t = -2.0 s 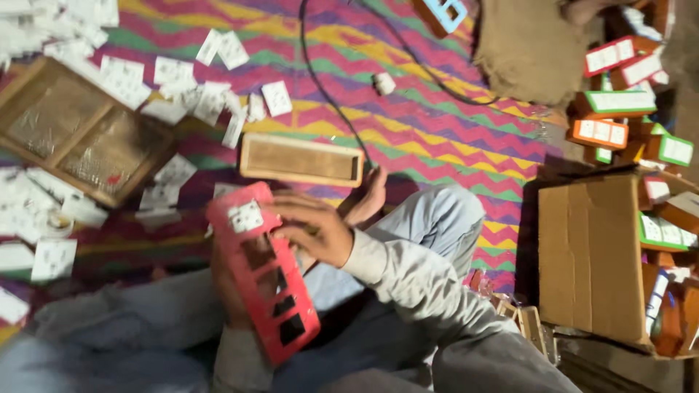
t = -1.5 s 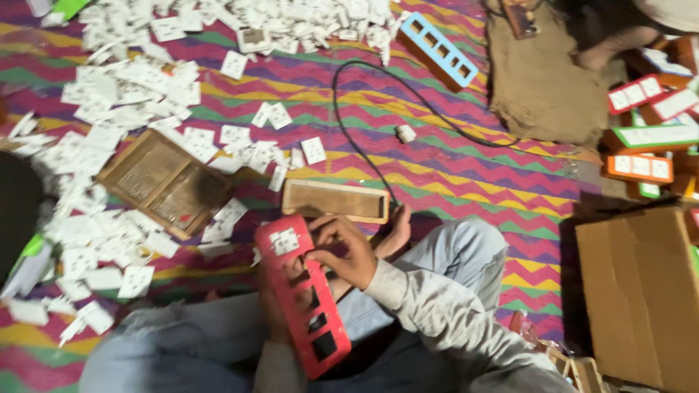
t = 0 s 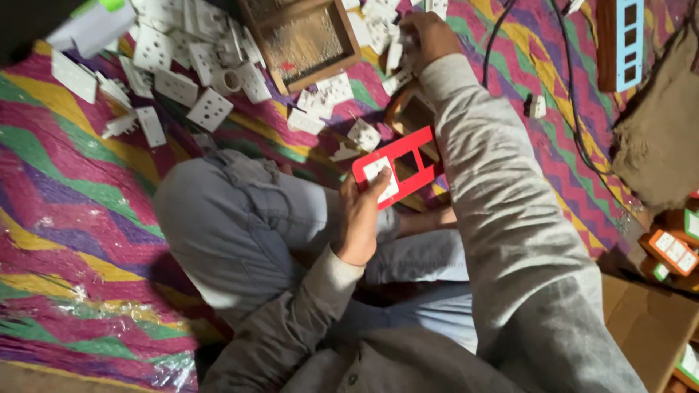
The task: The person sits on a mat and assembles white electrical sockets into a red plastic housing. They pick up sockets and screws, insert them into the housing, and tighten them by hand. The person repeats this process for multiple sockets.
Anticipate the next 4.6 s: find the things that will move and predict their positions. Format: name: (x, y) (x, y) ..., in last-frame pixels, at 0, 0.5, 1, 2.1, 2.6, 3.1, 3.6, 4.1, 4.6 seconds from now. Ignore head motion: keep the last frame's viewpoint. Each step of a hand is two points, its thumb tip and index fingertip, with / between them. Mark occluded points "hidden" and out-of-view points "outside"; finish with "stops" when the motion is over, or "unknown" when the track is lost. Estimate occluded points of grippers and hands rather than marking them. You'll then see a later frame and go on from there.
red plastic housing plate: (413, 164) (423, 172) (425, 172) (461, 158) (449, 157) (434, 169) (489, 139) (407, 167) (441, 174)
narrow white switch module: hidden (397, 46) (435, 77) (423, 178) stops
left hand: (386, 173)/(384, 166) (405, 186)/(399, 176) (402, 186)/(400, 169) (418, 185)/(408, 178) (420, 177)/(411, 164) (418, 174)/(402, 163) (427, 186)/(415, 175) (434, 176)/(420, 164) (430, 182)/(413, 166)
right hand: (406, 44)/(400, 18) (391, 53)/(401, 34) (415, 75)/(419, 66) (424, 217)/(430, 206) (421, 208)/(433, 200) (354, 49)/(358, 45) outside outside (472, 169)/(470, 166)

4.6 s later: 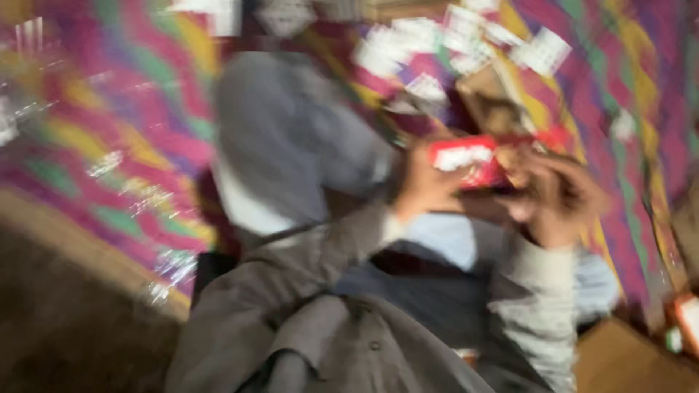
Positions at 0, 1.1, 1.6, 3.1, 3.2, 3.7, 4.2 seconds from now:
red plastic housing plate: (497, 158) (513, 159) (514, 155) (518, 160) (518, 160) (510, 159) (488, 167)
narrow white switch module: (477, 156) (475, 171) (476, 172) (479, 175) (478, 175) (477, 168) (476, 174)
left hand: (482, 164)/(469, 141) (473, 169)/(465, 145) (473, 169)/(456, 155) (477, 173)/(458, 163) (476, 173)/(457, 165) (476, 174)/(460, 172) (473, 183)/(467, 178)
right hand: (537, 161)/(535, 157) (494, 173)/(495, 168) (502, 173)/(500, 169) (492, 176)/(494, 169) (488, 175)/(493, 169) (494, 176)/(537, 157) (473, 181)/(490, 164)

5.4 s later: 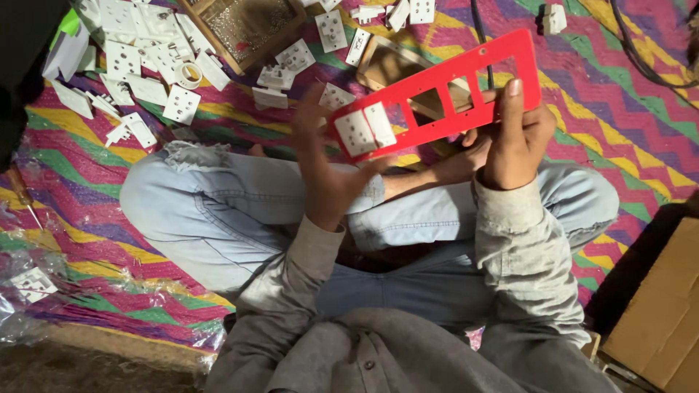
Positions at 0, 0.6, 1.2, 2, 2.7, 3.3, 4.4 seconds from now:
red plastic housing plate: (437, 100) (455, 101) (458, 106) (425, 91) (420, 97) (306, 56) (344, 86)
narrow white switch module: (380, 124) (390, 131) (406, 135) (383, 138) (358, 144) (316, 118) (350, 134)
left hand: (390, 158)/(328, 107) (402, 157)/(382, 118) (419, 171)/(380, 113) (406, 161)/(370, 124) (393, 188)/(344, 128) (300, 139)/(316, 108) (314, 136)/(345, 116)
right hand: (519, 87)/(476, 109) (554, 82)/(502, 107) (545, 78)/(513, 98) (559, 82)/(495, 79) (318, 19)/(311, 7) outside (371, 140)/(373, 126)

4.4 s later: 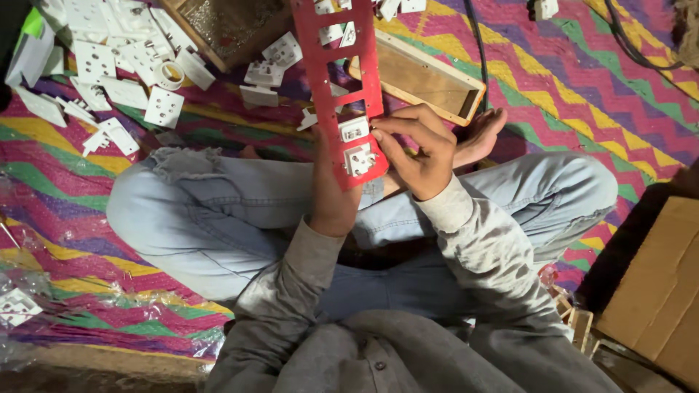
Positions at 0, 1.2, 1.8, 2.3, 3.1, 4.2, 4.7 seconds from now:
red plastic housing plate: (344, 79) (345, 81) (345, 85) (358, 84) (338, 83) (361, 71) (358, 65)
narrow white switch module: (353, 129) (354, 131) (356, 134) (363, 138) (351, 130) (360, 132) (360, 127)
left hand: (315, 133)/(346, 110) (312, 134)/(346, 106) (312, 135)/(344, 110) (320, 138)/(360, 114) (308, 133)/(338, 101) (321, 140)/(357, 116) (341, 135)/(350, 110)
right hand: (377, 135)/(378, 120) (373, 139)/(381, 124) (377, 140)/(382, 123) (375, 143)/(386, 124) (368, 151)/(383, 127) (367, 149)/(386, 128) (384, 143)/(405, 120)

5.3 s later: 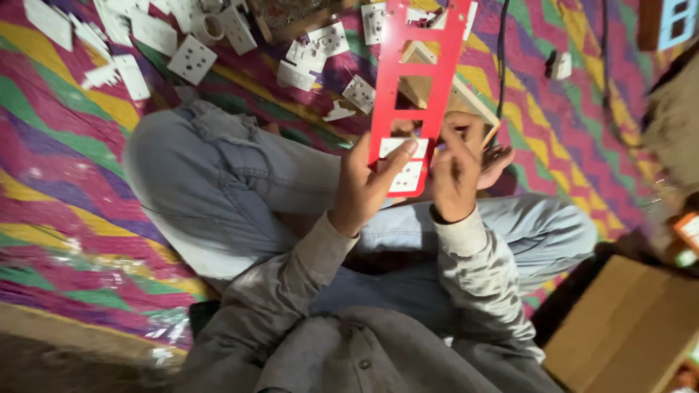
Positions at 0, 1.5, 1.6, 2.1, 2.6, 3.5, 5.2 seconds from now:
red plastic housing plate: (417, 87) (375, 30) (386, 36) (442, 95) (424, 88) (415, 101) (318, 101)
narrow white switch module: (402, 148) (358, 120) (367, 123) (417, 158) (409, 159) (401, 165) (316, 70)
left hand: (409, 151)/(407, 133) (368, 127)/(368, 99) (376, 130)/(376, 103) (425, 161)/(423, 138) (421, 161)/(415, 143) (414, 169)/(406, 146) (286, 88)/(331, 78)
right hand: (441, 153)/(440, 129) outside outside (462, 157)/(466, 154) (435, 173)/(443, 168) (415, 166)/(421, 154) unknown

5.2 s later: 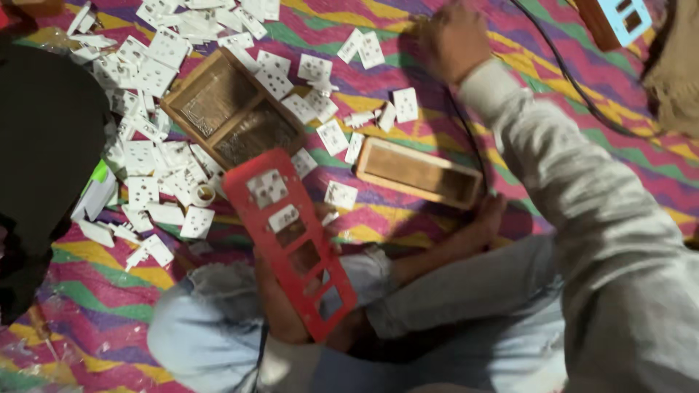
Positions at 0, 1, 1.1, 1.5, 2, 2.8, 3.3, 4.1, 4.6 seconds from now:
red plastic housing plate: (293, 242) (313, 237) (319, 237) (365, 258) (382, 266) (384, 268) (386, 271) (370, 270) (371, 267)
narrow white switch module: (284, 218) (309, 213) (316, 214) (365, 235) (383, 246) (385, 247) (386, 252) (369, 248) (372, 246)
left hand: (259, 249)/(301, 216) (282, 237)/(325, 210) (287, 233)/(336, 210) (331, 251)/(381, 232) (347, 263)/(395, 251) (345, 262)/(398, 257) (344, 267)/(401, 262) (328, 267)/(383, 247) (330, 266)/(386, 248)

